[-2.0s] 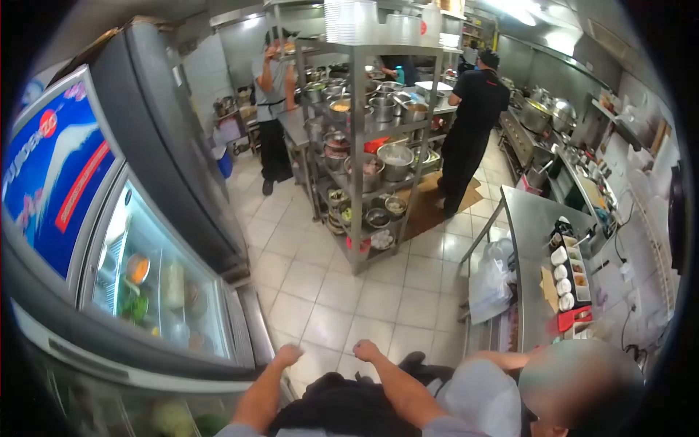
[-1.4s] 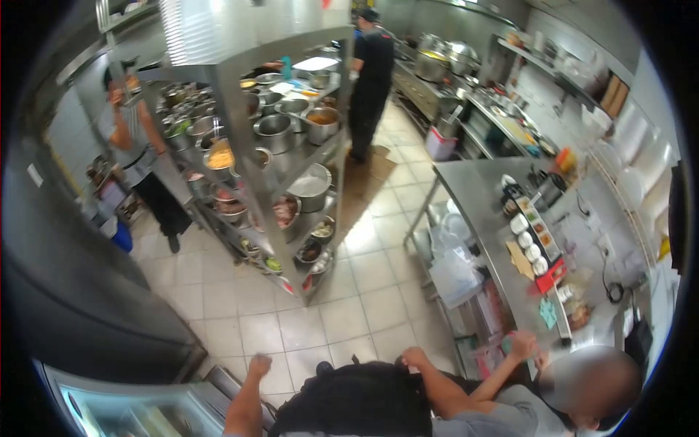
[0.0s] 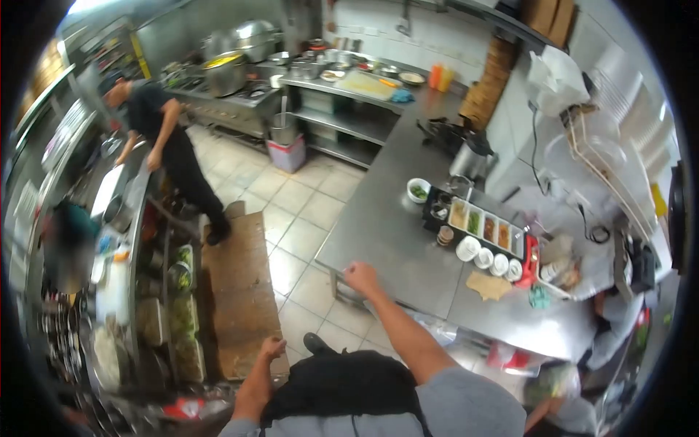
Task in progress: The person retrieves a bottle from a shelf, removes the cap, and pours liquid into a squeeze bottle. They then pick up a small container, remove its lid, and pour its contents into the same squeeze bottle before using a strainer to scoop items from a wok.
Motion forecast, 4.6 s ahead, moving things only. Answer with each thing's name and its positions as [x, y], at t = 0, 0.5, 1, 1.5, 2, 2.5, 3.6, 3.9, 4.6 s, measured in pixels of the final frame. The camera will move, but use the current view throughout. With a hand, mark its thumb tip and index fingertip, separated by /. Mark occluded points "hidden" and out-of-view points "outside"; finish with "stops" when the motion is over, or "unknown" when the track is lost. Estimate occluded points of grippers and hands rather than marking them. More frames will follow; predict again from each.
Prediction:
left hand: [286, 340]/[284, 342] [246, 283]/[246, 285] [265, 216]/[262, 219] [232, 205]/[230, 209] [245, 156]/[244, 160] [229, 137]/[228, 141] [202, 116]/[202, 121] [194, 101]/[195, 105] [164, 113]/[164, 117]
right hand: [347, 272]/[350, 273] [385, 265]/[386, 270] [385, 250]/[386, 251] [281, 153]/[283, 155] [326, 213]/[326, 217] [300, 150]/[300, 153] [214, 105]/[214, 107] [195, 109]/[196, 111] [171, 114]/[172, 116]

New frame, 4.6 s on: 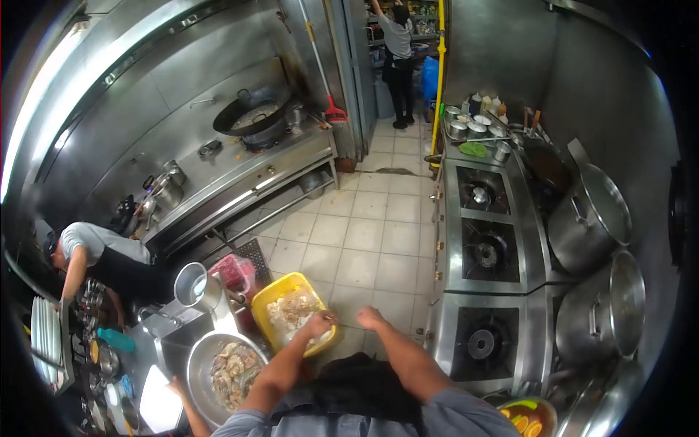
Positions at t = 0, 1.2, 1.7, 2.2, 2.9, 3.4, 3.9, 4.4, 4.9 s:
left hand: [337, 321]/[333, 318] [349, 178]/[346, 180] [342, 170]/[344, 173] [376, 102]/[375, 106] [372, 80]/[372, 83] [378, 62]/[378, 64] [370, 37]/[369, 36] stops
right hand: [359, 317]/[360, 319] [424, 235]/[425, 236] [417, 150]/[417, 151] [423, 159]/[425, 161] [388, 78]/[388, 82] [374, 61]/[373, 63] [380, 44]/[380, 44] [382, 32]/[386, 31] [383, 31]/[384, 29]

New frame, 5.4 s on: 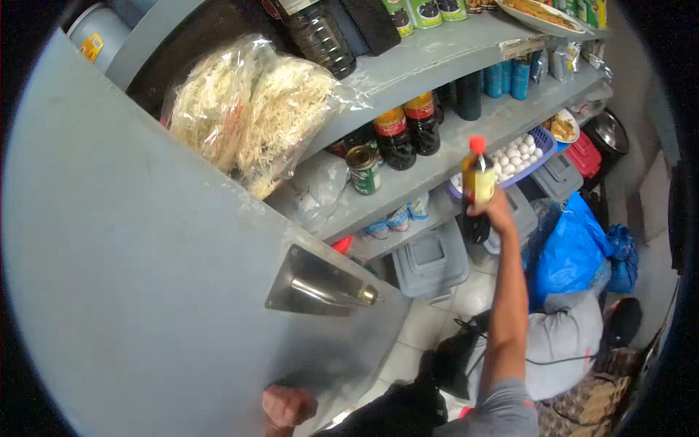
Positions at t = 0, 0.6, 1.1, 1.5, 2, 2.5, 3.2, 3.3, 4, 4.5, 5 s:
dark sauce bottle with red flip cap: [477, 191] outside outside hidden hidden hidden hidden hidden hidden hidden hidden
left hand: [300, 395]/[303, 396] outside/[301, 434] outside unknown
right hand: [471, 211]/[471, 187] outside/[364, 424] outside outside unknown

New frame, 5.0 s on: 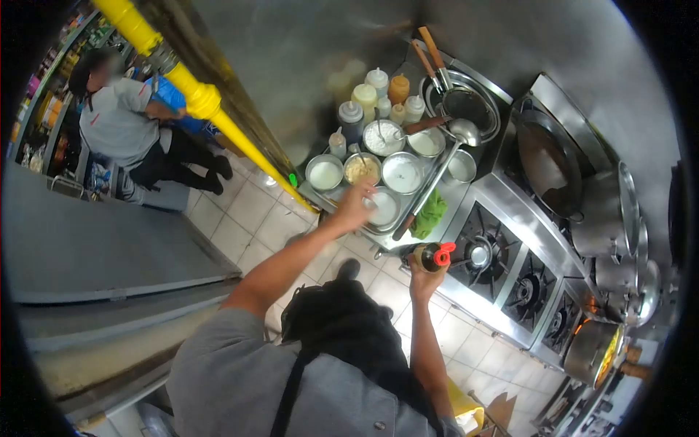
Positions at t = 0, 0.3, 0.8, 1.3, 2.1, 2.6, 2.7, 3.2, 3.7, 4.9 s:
dark sauce bottle with red flip cap: [428, 258] [436, 240] [444, 254] stops
small clear squeeze bottle: [337, 146] [338, 145] [324, 148] [426, 359] [375, 394] [380, 378] [383, 379] [393, 346] [373, 348] [387, 310]
clear pointed nozzle cap: [337, 135] [338, 136] [322, 142] [429, 362] [372, 389] [386, 370] [389, 369] [391, 344] [356, 360] [387, 307]
left hand: [373, 206]/[373, 184] [341, 144]/[329, 131] [329, 154]/[316, 140] [425, 378]/[436, 357] outside outside/[391, 426] outside/[392, 426] [387, 407]/[413, 362] [377, 396]/[384, 332] [406, 336]/[409, 300]
right hand: [411, 257]/[436, 249] [422, 238]/[451, 237] [421, 310]/[428, 300] [409, 376]/[437, 338] [353, 417]/[354, 393] [360, 393]/[375, 348] [361, 388]/[386, 342] [355, 361]/[383, 328] [347, 352]/[360, 332] [369, 349]/[396, 312]

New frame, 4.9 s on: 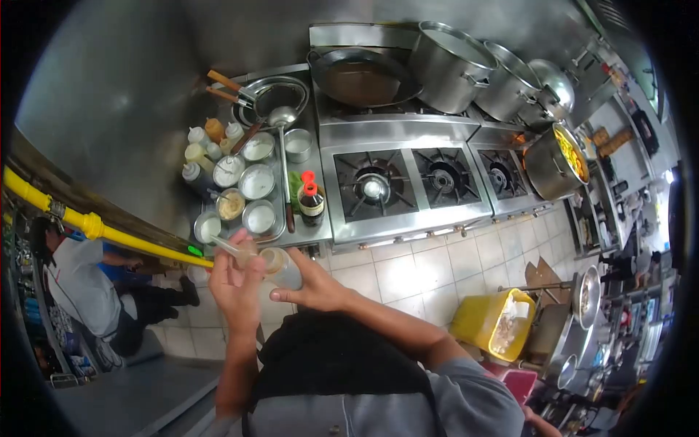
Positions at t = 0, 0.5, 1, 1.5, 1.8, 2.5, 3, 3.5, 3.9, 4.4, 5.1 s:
dark sauce bottle with red flip cap: [311, 204] [311, 204] [311, 204] [301, 204] [280, 217] [185, 275] [173, 285] [173, 288] [177, 284] [183, 283] [187, 290]
small clear squeeze bottle: [282, 270] [261, 267] [216, 274] [211, 281] [218, 269] [172, 299] [167, 308] [171, 310] [176, 308] [183, 307] [191, 311]
clear pointed nozzle cap: [236, 251] [234, 243] [193, 252] [186, 257] [199, 249] [144, 275] [141, 284] [143, 286] [149, 283] [156, 281] [163, 284]
left hand: [264, 260]/[248, 236] [220, 249]/[247, 234] [177, 261]/[201, 247] [176, 265]/[198, 252] [189, 256]/[206, 245] [142, 288]/[159, 272] [137, 297]/[155, 280] [140, 300]/[158, 280] [146, 295]/[163, 278] [153, 295]/[170, 277] [160, 299]/[176, 280]
right hand: [272, 299]/[277, 261] [272, 293]/[269, 251] [319, 230]/[342, 204] [296, 215]/[310, 191] [280, 227]/[291, 196] [217, 275]/[184, 238] [211, 281]/[164, 254] [211, 283]/[166, 259] [220, 277]/[171, 257] [227, 274]/[176, 257] [227, 280]/[184, 263]

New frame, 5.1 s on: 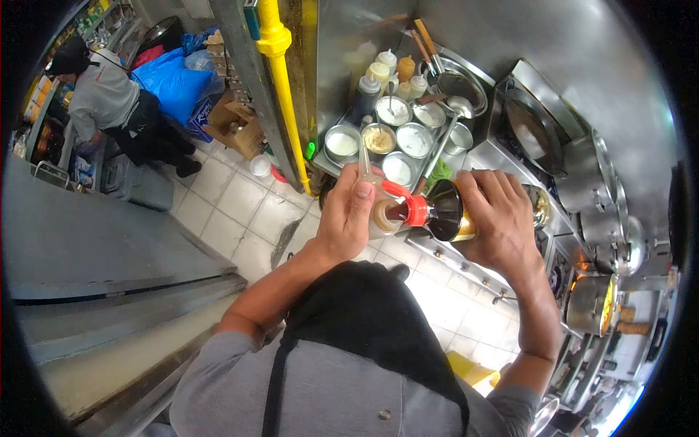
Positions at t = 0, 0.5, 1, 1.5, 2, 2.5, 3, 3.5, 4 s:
dark sauce bottle with red flip cap: [464, 210] [463, 205] [458, 201] stops
clear pointed nozzle cap: [368, 169] [366, 166] [361, 162] stops
right hand: [461, 222]/[462, 180] [465, 221]/[460, 176] [464, 220]/[455, 171] stops

